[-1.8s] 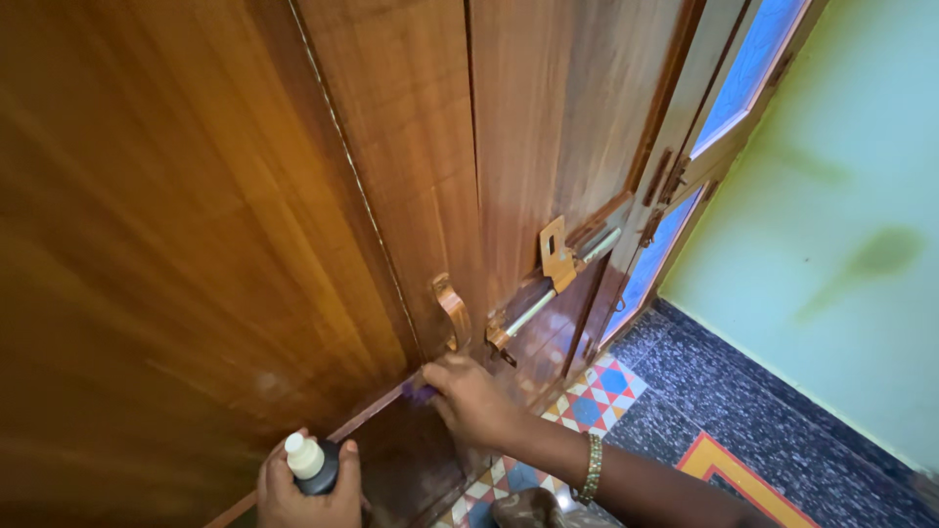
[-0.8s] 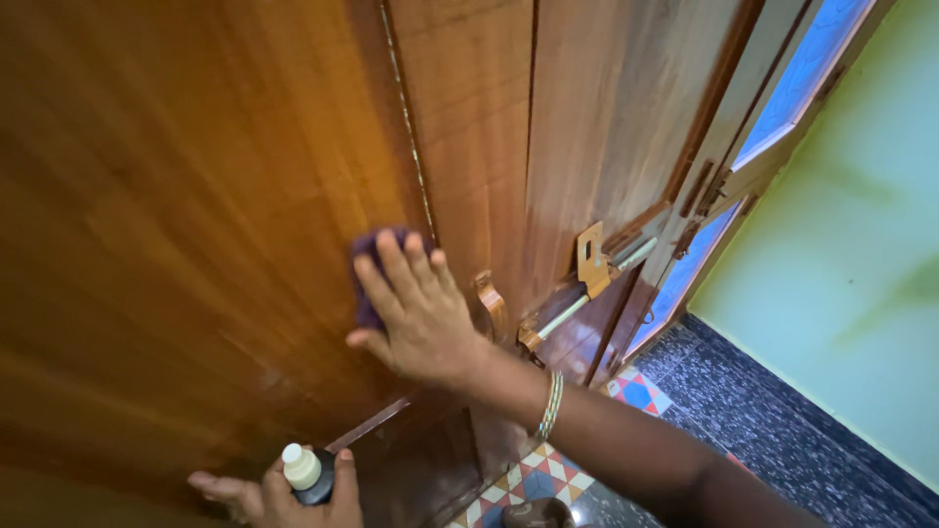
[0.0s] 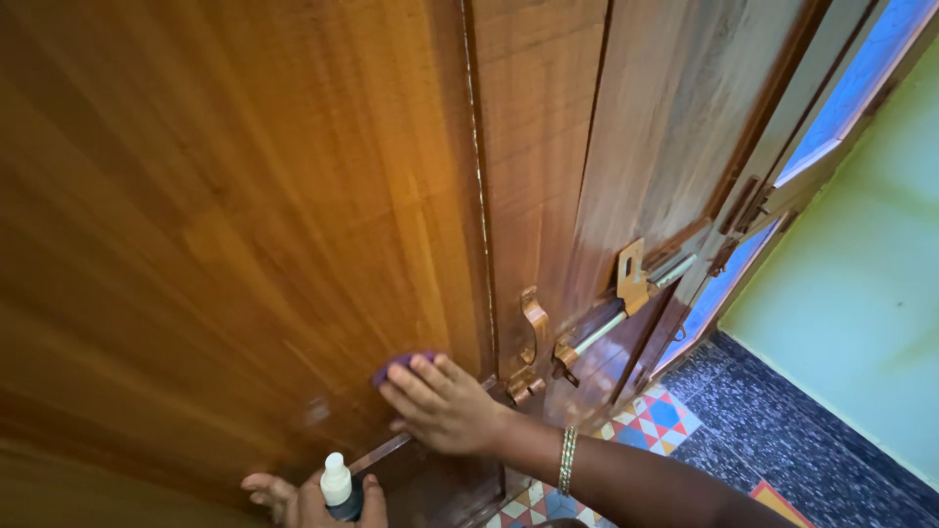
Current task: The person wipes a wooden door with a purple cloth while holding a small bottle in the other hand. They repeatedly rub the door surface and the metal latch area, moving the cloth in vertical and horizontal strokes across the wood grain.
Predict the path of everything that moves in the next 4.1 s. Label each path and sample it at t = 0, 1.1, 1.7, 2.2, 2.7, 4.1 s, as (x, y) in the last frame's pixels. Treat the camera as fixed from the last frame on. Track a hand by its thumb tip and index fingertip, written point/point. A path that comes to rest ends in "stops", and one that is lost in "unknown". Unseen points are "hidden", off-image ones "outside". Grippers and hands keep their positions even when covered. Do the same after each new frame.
purple cloth: (405, 367) (260, 6) (312, 238) (360, 201) hidden (204, 9)
small dark spray bottle with white nozzle: (340, 491) (351, 486) (345, 499) (354, 509) (361, 502) (364, 509)
left hand: (362, 483)/(331, 471) (377, 484)/(341, 476) (366, 500)/(338, 495) (373, 518)/(348, 481) (374, 516)/(350, 493) outside/(353, 498)
right hand: (391, 423)/(381, 374) (200, 91)/outside (311, 348)/(282, 254) (321, 268)/(302, 153) unknown

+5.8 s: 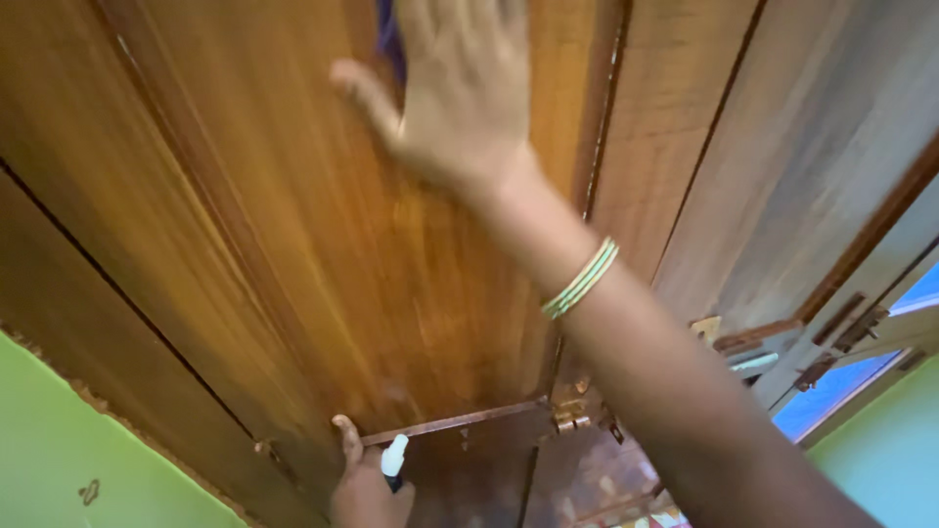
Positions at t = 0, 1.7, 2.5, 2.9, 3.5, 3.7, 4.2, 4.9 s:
purple cloth: (390, 37) hidden hidden (198, 128) (282, 320) (310, 370) hidden hidden
small dark spray bottle with white nozzle: (393, 466) (393, 466) (386, 471) (366, 491) (341, 527) outside outside (377, 498)
left hand: (402, 486)/(395, 430) (401, 484)/(386, 441) (400, 486)/(387, 457) (394, 503)/(367, 473) outside/(344, 516) outside/(337, 524) outside/(347, 513) (409, 497)/(367, 465)

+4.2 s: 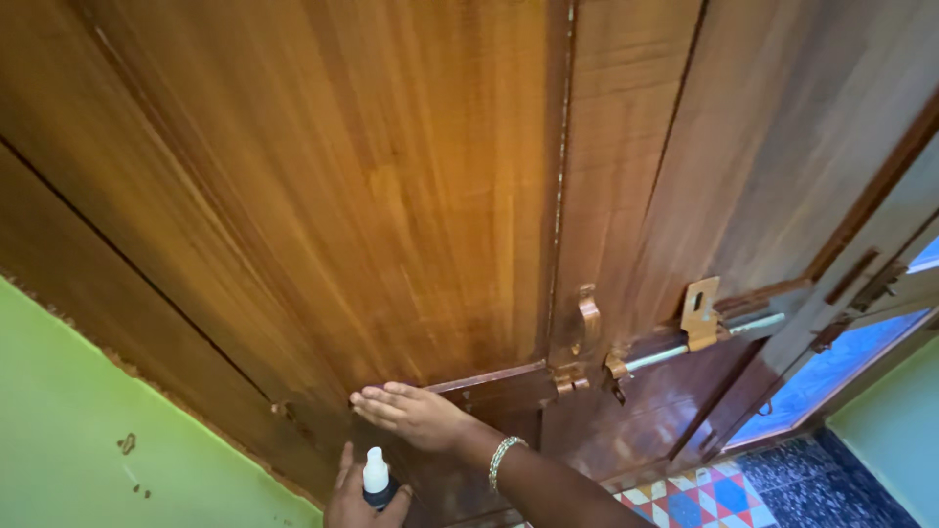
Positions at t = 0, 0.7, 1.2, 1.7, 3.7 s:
small dark spray bottle with white nozzle: (377, 481) (401, 442) (401, 375) (423, 365) (438, 379)
left hand: (404, 492)/(376, 461) (430, 441)/(392, 413) (431, 372)/(399, 366) (460, 365)/(415, 363) (462, 375)/(425, 364)
right hand: (392, 422)/(358, 402) (491, 414)/(467, 386) (538, 406)/(519, 376) (496, 311)/(510, 262) unknown

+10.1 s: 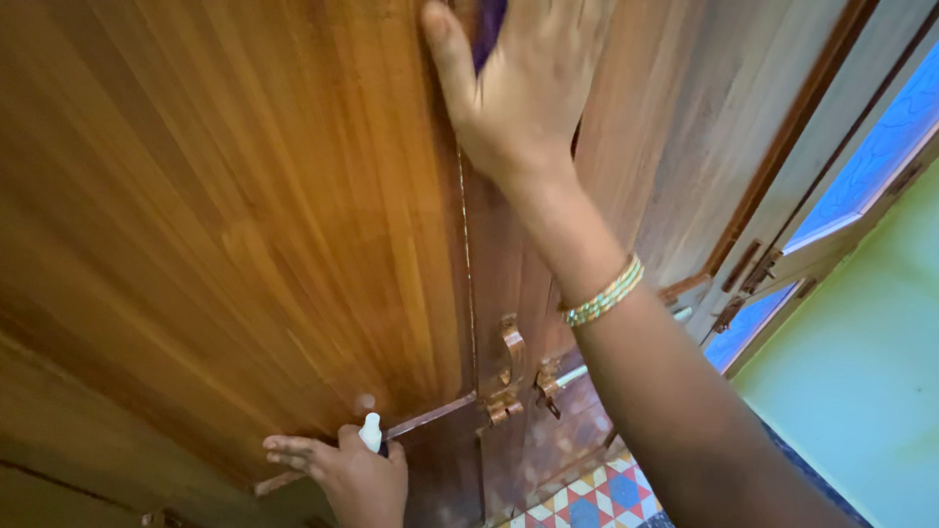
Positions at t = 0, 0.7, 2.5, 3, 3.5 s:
purple cloth: hidden (503, 285) hidden hidden outside

